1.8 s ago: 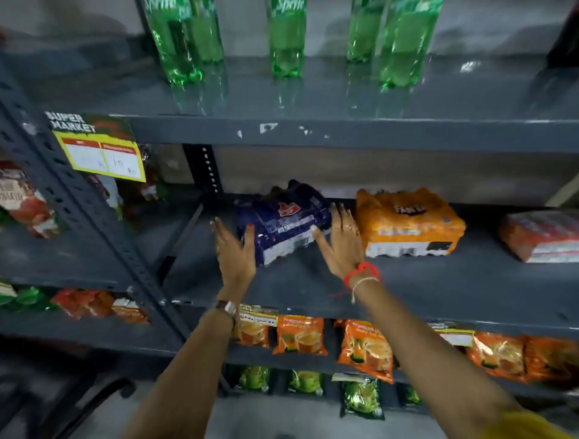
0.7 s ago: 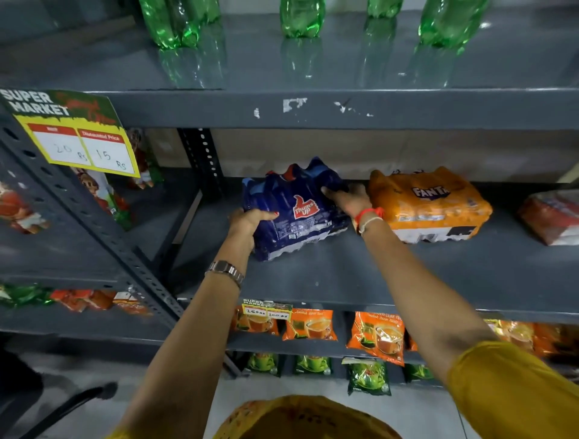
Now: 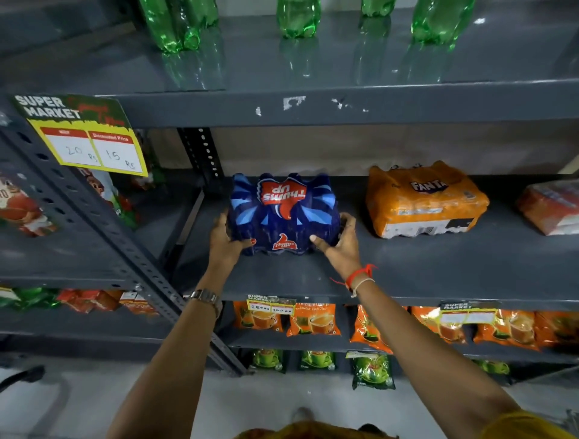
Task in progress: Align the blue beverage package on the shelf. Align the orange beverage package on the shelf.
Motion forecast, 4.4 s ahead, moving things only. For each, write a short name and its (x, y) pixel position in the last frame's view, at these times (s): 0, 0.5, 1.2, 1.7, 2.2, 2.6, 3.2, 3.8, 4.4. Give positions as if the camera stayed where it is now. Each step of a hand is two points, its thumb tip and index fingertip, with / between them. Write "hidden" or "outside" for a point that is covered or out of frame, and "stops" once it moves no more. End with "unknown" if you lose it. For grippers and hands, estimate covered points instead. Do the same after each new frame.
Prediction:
blue Thums Up bottle pack: (283, 214) (284, 213) (283, 215) (254, 221) (254, 215) (260, 208) (262, 209) (262, 234) (258, 236)
left hand: (253, 242)/(233, 211) (281, 231)/(260, 226) (314, 241)/(263, 218) (233, 246)/(230, 227) (240, 241)/(210, 221) (220, 215)/(207, 197) (230, 206)/(218, 202) (225, 235)/(209, 228) (355, 264)/(343, 243)
right hand: (309, 237)/(333, 215) (336, 180)/(334, 178) (322, 220)/(316, 222) (302, 185)/(299, 178) (282, 176)/(288, 181) (291, 208)/(308, 196) (277, 211)/(302, 189) (284, 236)/(309, 208) (431, 202)/(432, 197)

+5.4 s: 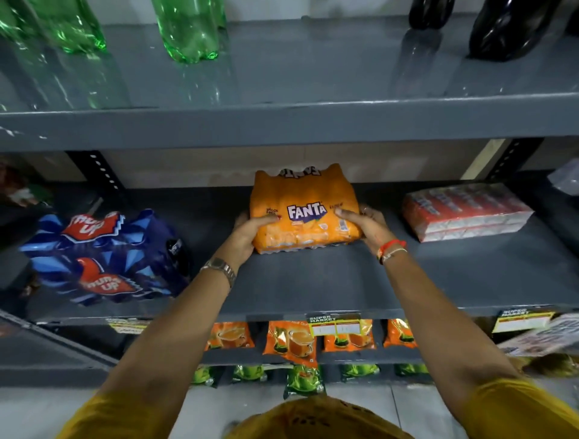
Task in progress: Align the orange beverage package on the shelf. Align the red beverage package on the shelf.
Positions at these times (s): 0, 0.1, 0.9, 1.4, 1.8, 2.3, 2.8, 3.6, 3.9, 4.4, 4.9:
orange Fanta bottle pack: (305, 209) (306, 213) (311, 241) (310, 238) (294, 234) (283, 226) (283, 223) (314, 247) (318, 255) stops
left hand: (284, 218)/(266, 208) (284, 230)/(265, 210) (289, 271)/(238, 240) (312, 238)/(279, 227) (257, 217)/(252, 214) (270, 252)/(229, 223) (247, 225)/(234, 210) (268, 241)/(257, 224) (268, 246)/(260, 229) (248, 296)/(246, 288) (419, 271)/(426, 272)
right hand: (334, 213)/(340, 208) (337, 226)/(340, 211) (360, 225)/(352, 212) (369, 236)/(359, 239) (309, 272)/(313, 268) (286, 272)/(275, 272) (340, 204)/(333, 210) (369, 231)/(366, 231) (378, 245)/(375, 245) (401, 286)/(402, 281) (513, 260)/(515, 252)

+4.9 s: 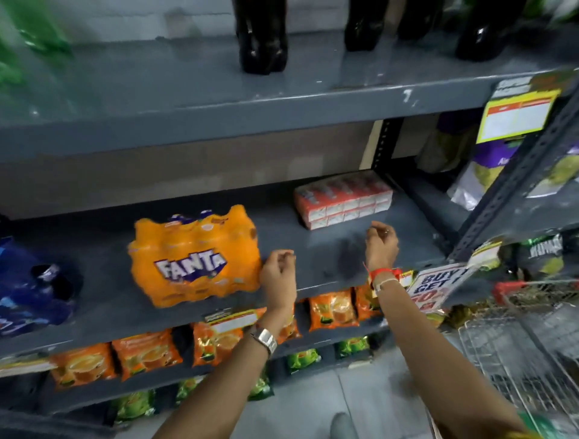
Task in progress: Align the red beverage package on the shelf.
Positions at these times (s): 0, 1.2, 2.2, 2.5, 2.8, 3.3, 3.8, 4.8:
red Maaza carton pack: (344, 199) (356, 208) (370, 216) (369, 217) (350, 216) (345, 216) (350, 213) (380, 229)
left hand: (290, 255)/(295, 254) (329, 230)/(313, 204) (369, 231)/(339, 215) (344, 224)/(333, 218) (313, 250)/(312, 242) (348, 250)/(318, 233) (324, 231)/(313, 218) (340, 233)/(339, 229)
right hand: (370, 232)/(369, 226) (393, 221)/(398, 200) (413, 217)/(418, 220) (392, 235)/(390, 243) (357, 245)/(347, 244) (384, 181)/(384, 179) (395, 196)/(394, 200) (433, 218)/(428, 218)

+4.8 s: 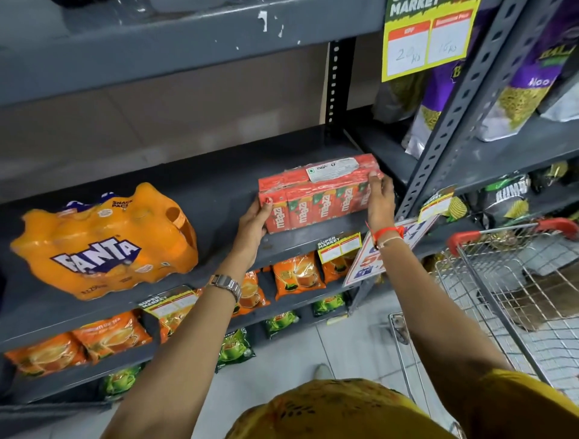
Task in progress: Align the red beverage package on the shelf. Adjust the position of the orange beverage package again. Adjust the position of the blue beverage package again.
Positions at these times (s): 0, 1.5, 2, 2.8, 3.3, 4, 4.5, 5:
left hand: (271, 203)/(275, 198) (272, 215)/(259, 204) (66, 312)/(60, 307) (29, 279)/(32, 258) (30, 280)/(31, 260) (35, 289)/(34, 271) outside outside
right hand: (374, 175)/(372, 175) (380, 191)/(390, 187) (243, 235)/(246, 227) (154, 231)/(174, 221) (154, 231)/(173, 221) (152, 235)/(174, 225) outside/(13, 302) outside

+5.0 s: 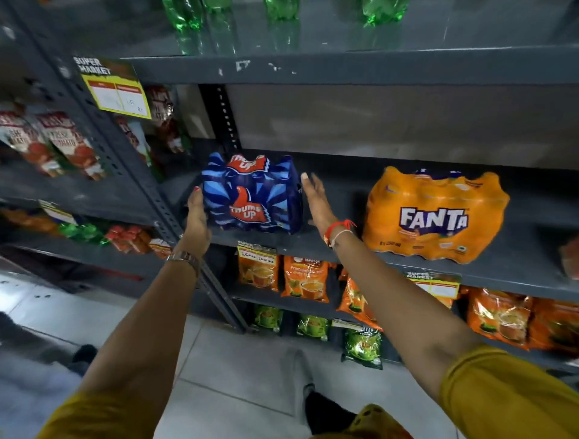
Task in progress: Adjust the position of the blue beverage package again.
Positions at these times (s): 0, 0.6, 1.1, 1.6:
left hand: (199, 187)/(210, 195) (208, 189)/(224, 193) (203, 188)/(214, 193) (203, 190)/(215, 193)
right hand: (300, 176)/(312, 174) (293, 178)/(291, 178) (291, 181)/(291, 179) (286, 177)/(290, 180)

